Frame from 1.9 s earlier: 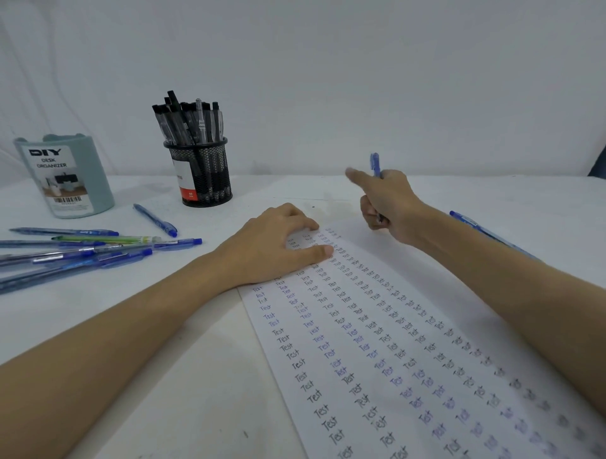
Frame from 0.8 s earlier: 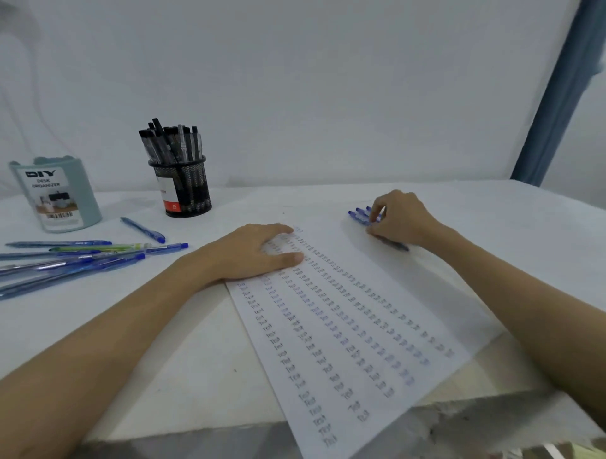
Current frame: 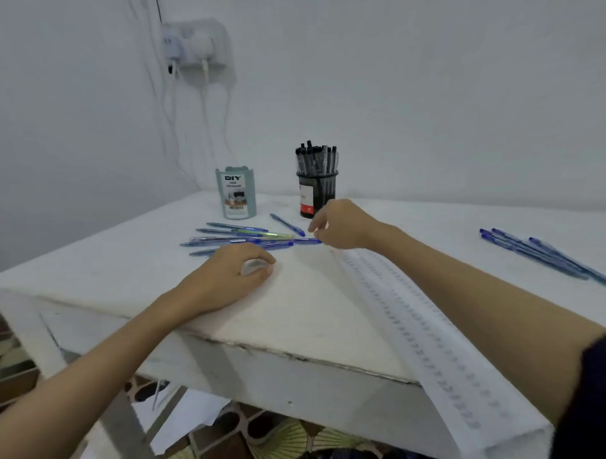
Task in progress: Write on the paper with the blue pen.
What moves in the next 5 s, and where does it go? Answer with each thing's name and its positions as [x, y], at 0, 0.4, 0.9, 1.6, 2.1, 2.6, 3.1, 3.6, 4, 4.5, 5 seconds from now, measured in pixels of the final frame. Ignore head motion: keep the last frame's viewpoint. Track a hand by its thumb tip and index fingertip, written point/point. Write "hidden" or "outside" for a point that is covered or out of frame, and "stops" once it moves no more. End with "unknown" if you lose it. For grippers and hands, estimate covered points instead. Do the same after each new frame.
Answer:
blue click pen: [206, 254] [250, 246] [382, 200] [462, 212] [440, 206] [434, 208] stops
left hand: [271, 267]/[279, 263] [252, 270]/[262, 262] [311, 254]/[319, 255] [380, 261]/[391, 255] [387, 244]/[389, 230] [389, 245]/[389, 234] stops
right hand: [319, 226]/[310, 231] [284, 242]/[278, 236] [390, 170]/[386, 170] [467, 174]/[455, 183] [418, 212]/[418, 214] [405, 231]/[418, 236] [408, 233]/[422, 233] stops

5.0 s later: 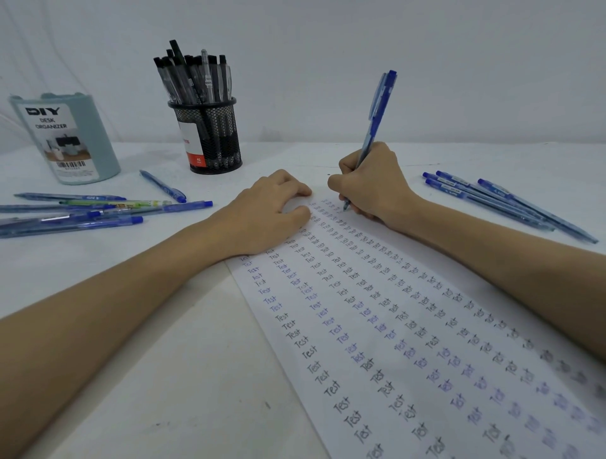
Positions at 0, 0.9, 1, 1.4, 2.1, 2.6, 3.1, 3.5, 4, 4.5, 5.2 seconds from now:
blue click pen: [370, 140] [376, 135] [385, 120] [412, 152] [439, 177] [467, 203] stops
blue click pen: [72, 226] [72, 226] [72, 226] [72, 226] [72, 226] [87, 222] [132, 192] [380, 134] [435, 151] [373, 139] [366, 137]
left hand: [309, 208]/[315, 192] [336, 225]/[333, 202] [329, 218]/[330, 199] [322, 208]/[316, 193] [274, 214]/[284, 205] [19, 272]/[44, 264] [10, 270]/[39, 260] [203, 237]/[222, 227] [307, 240]/[312, 222] [308, 217]/[311, 202] [310, 216]/[319, 198]
right hand: [341, 184]/[359, 183] [356, 120]/[353, 126] [365, 106]/[361, 109] [405, 156]/[408, 167] [414, 173]/[423, 180] [133, 215]/[134, 217] [167, 179]/[157, 164] [369, 60]/[357, 81] [414, 99]/[387, 108] [339, 160]/[341, 161] [318, 161]/[336, 185]

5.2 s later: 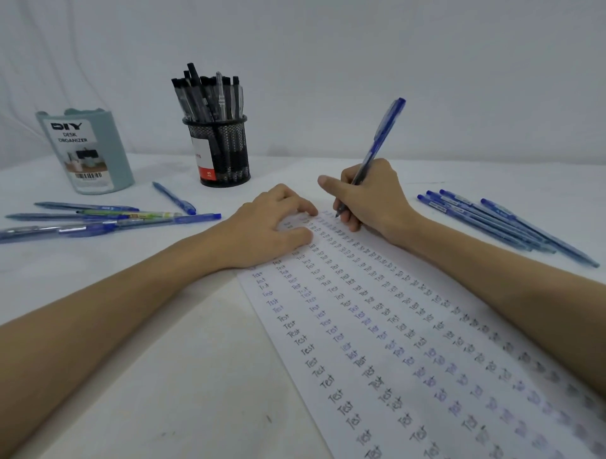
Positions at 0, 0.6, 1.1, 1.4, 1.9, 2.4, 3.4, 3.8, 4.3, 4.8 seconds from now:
blue click pen: [371, 157] [368, 160] [368, 160] [369, 160] [372, 158] [362, 151] [374, 155] [400, 179] [462, 216] [477, 228]
left hand: [314, 231]/[324, 214] [316, 231]/[325, 213] [315, 231]/[325, 214] [316, 232]/[325, 213] [314, 231]/[324, 213] [317, 231]/[324, 214] [326, 231]/[323, 214] [328, 227]/[323, 211] [340, 250]/[329, 230] [84, 259]/[97, 256]
right hand: [324, 178]/[341, 201] [340, 199]/[353, 204] [342, 200]/[350, 203] [343, 199]/[354, 202] [345, 198]/[354, 202] [352, 159]/[362, 178] [363, 143]/[354, 142] [397, 181]/[385, 174] [490, 216]/[480, 219] [231, 193]/[234, 198]

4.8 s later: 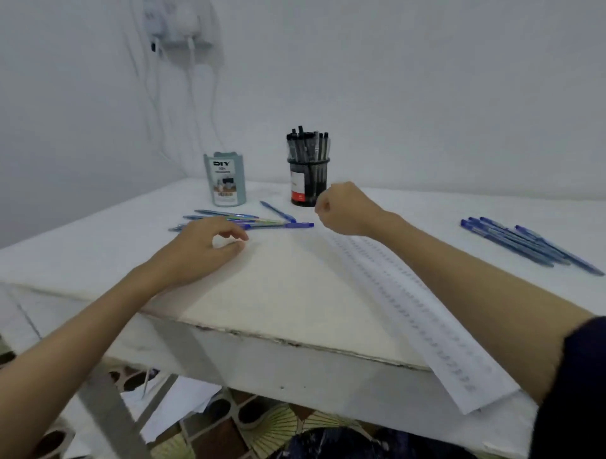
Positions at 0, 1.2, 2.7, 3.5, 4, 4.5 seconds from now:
blue click pen: [276, 226] [442, 205] [433, 193] stops
left hand: [243, 242]/[249, 241] [352, 240]/[355, 233] [385, 234]/[391, 229] stops
right hand: [325, 209]/[324, 213] [443, 157]/[428, 172] [410, 214]/[422, 214] stops

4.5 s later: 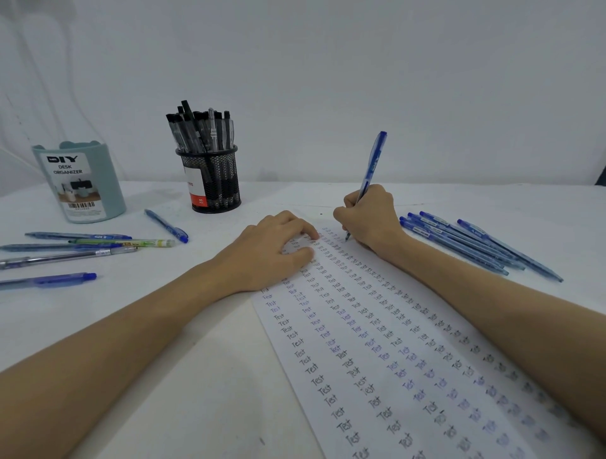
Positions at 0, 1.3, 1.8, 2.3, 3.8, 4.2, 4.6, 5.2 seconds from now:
sheet of paper with writing: [398, 350] [398, 350] [398, 350] [398, 350] [378, 368] [362, 369] stops
blue click pen: [366, 185] [389, 217] [444, 250] stops
blue click pen: [47, 281] [47, 281] [47, 281] [72, 269] [386, 188] [366, 197] [373, 191] [368, 191]
left hand: [314, 249]/[322, 239] [321, 249]/[323, 238] [285, 245]/[291, 232] outside [317, 268]/[315, 244] [323, 267]/[323, 237] stops
right hand: [348, 216]/[358, 214] [368, 203]/[373, 214] [394, 208]/[407, 212] [93, 261]/[100, 249] [411, 160]/[372, 195] [336, 208]/[330, 212] [336, 217]/[350, 227] [345, 226]/[352, 226]

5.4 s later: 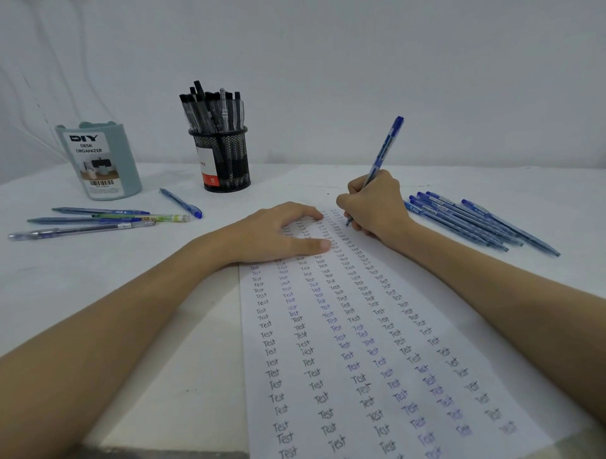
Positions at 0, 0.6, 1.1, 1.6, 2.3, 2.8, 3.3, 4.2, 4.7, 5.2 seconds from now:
blue click pen: [375, 171] [375, 171] [377, 170] [388, 169] [397, 168] [399, 202] [424, 213] hidden hidden hidden
clear capped pen: [82, 230] [82, 230] [82, 230] [82, 230] [82, 230] [82, 230] [82, 230] [88, 230] [142, 195] [304, 171]
clear pen cap: [26, 236] [26, 236] [26, 236] [26, 236] [26, 236] [26, 236] [26, 236] [74, 231] [104, 229] [257, 208]
left hand: [333, 243]/[330, 214] [332, 243]/[331, 216] [331, 242]/[330, 214] [330, 241]/[330, 214] [314, 226]/[313, 210] [313, 224]/[312, 213] [311, 231]/[315, 213] [56, 254]/[71, 244] [62, 237]/[70, 216] [256, 211]/[263, 222]
right hand: [350, 202]/[357, 202] [353, 203]/[359, 203] [356, 201]/[362, 198] [356, 198]/[363, 200] [370, 153]/[367, 175] [391, 199]/[383, 198] [414, 212]/[421, 205] [139, 224]/[138, 221] [183, 158]/[184, 167] [309, 127]/[320, 155]

